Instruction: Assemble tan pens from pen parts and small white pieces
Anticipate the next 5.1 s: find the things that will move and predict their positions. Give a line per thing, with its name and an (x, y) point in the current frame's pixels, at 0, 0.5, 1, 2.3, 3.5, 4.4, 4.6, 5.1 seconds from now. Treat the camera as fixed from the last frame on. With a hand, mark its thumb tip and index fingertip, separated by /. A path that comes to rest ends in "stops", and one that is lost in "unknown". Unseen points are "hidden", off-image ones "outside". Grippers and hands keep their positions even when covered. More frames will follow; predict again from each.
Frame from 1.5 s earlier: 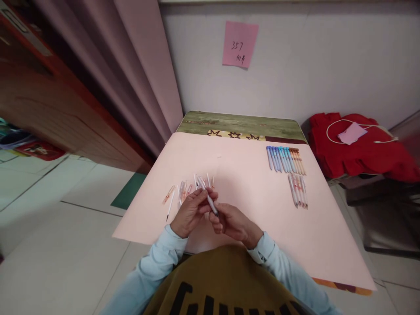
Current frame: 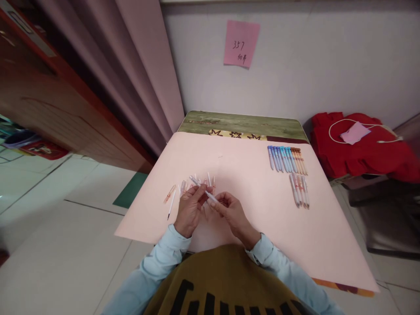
translucent grey pen: (206, 192) (203, 191) (177, 186) hidden hidden hidden hidden hidden
translucent pale pen: (294, 190) (294, 190) (294, 190) (295, 184) (212, 198) (211, 194) (210, 193) (203, 191)
left hand: (206, 186)/(206, 188) (201, 185)/(201, 186) (178, 180)/(175, 182) (200, 192)/(195, 192) (213, 189)/(215, 193) (212, 187)/(212, 187) (211, 186)/(211, 186) (203, 182)/(203, 184)
right hand: (211, 204)/(216, 202) (212, 204)/(216, 206) (221, 201)/(224, 207) (294, 194)/(302, 198) (213, 209)/(217, 211) (218, 198)/(214, 211) (219, 197)/(213, 202) (215, 205)/(219, 209)

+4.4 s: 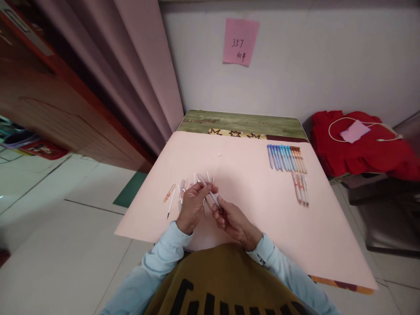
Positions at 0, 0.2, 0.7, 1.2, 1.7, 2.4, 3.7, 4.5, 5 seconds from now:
translucent pale pen: (210, 192) (209, 192) (202, 189) (191, 186) (188, 194) hidden hidden hidden hidden
translucent pinkish pen: (301, 189) (301, 189) (301, 189) (301, 189) (301, 189) (303, 181) (215, 200) (212, 189) (209, 187)
left hand: (211, 185)/(211, 186) (210, 185)/(210, 184) (202, 181)/(202, 182) (192, 179)/(191, 183) (191, 182)/(187, 183) (200, 186)/(195, 191) (213, 190)/(216, 189) (210, 185)/(211, 185) (209, 185)/(210, 184)
right hand: (217, 196)/(213, 209) (218, 196)/(212, 201) (214, 203)/(218, 207) (219, 197)/(218, 199) (213, 204)/(213, 197) (299, 191)/(307, 196) (221, 196)/(213, 211) (220, 197)/(215, 210) (218, 201)/(215, 203)

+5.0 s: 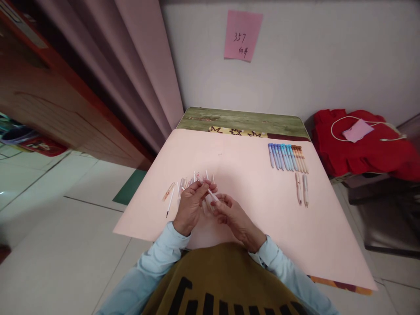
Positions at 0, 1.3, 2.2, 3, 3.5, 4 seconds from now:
left hand: (209, 184)/(209, 183) (196, 184)/(192, 189) (204, 180)/(204, 183) (192, 188)/(190, 194) (199, 190)/(194, 185) (199, 185)/(201, 194)
right hand: (217, 201)/(215, 202) (218, 196)/(216, 200) (206, 191)/(203, 187) unknown

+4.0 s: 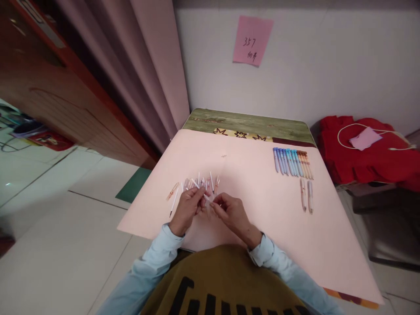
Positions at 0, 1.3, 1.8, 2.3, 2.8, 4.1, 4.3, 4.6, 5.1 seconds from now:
translucent tan pen: (303, 194) (306, 190) (220, 203) (215, 197) (215, 196) (205, 192) (217, 194) (215, 191) (205, 199)
left hand: (205, 186)/(206, 194) (187, 192)/(183, 201) (217, 190)/(219, 191) (213, 186)/(214, 189) (212, 185)/(213, 187) (199, 181)/(199, 183) (191, 183)/(189, 185) (192, 192)/(188, 196) (200, 193)/(196, 202)
right hand: (213, 205)/(215, 207) (307, 197)/(310, 200) (223, 202)/(215, 210) (221, 202)/(219, 210) (223, 200)/(219, 208) (221, 205)/(221, 209) (225, 202)/(226, 207) (222, 197)/(220, 204) (206, 210)/(209, 213)

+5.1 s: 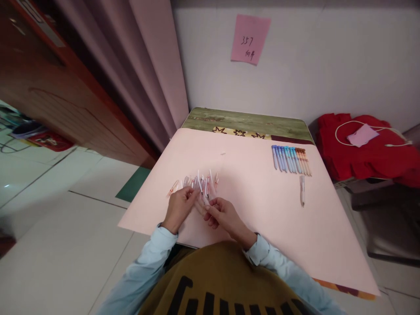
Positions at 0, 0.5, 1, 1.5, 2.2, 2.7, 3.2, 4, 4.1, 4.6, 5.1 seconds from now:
translucent grey-tan pen: (303, 191) (303, 191) (304, 185) (277, 179) (207, 200) (208, 202) (204, 199) (206, 196) (204, 194) (214, 193) (203, 190)
left hand: (199, 190)/(195, 199) (200, 189)/(194, 200) (195, 188)/(190, 198) (202, 188)/(202, 194) (209, 188)/(214, 184) (209, 188)/(211, 188) (207, 186)/(208, 186) (206, 186)/(208, 186) (205, 185)/(207, 185) (190, 180)/(189, 181) (196, 190)/(192, 195)
right hand: (205, 206)/(208, 209) (208, 199)/(209, 197) (295, 191)/(306, 193) (273, 194)/(274, 193) (215, 201)/(209, 210) (213, 206)/(211, 213) (216, 198)/(210, 207) (215, 202)/(213, 208) (215, 202)/(213, 206) (221, 197)/(216, 200) (209, 196)/(212, 197)

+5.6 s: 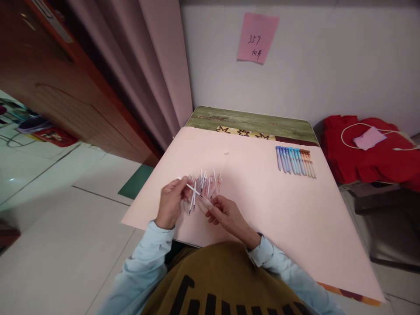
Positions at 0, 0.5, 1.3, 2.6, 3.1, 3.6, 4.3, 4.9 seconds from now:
bunch of blue and brown pens: (295, 162) (295, 162) (295, 162) (295, 162) (295, 162) (295, 162) (284, 154) (260, 153)
left hand: (188, 178)/(191, 185) (188, 182)/(187, 183) (194, 192)/(186, 180) (195, 192)/(190, 178) (210, 198)/(213, 183) (242, 202)/(243, 194) (277, 142)/(276, 148) (269, 158)/(269, 156)
right hand: (208, 206)/(209, 208) (220, 190)/(217, 189) (217, 194)/(214, 192) (222, 197)/(221, 196) (283, 164)/(283, 166) (290, 159)/(293, 162) (286, 151)/(300, 154) (260, 156)/(267, 156)

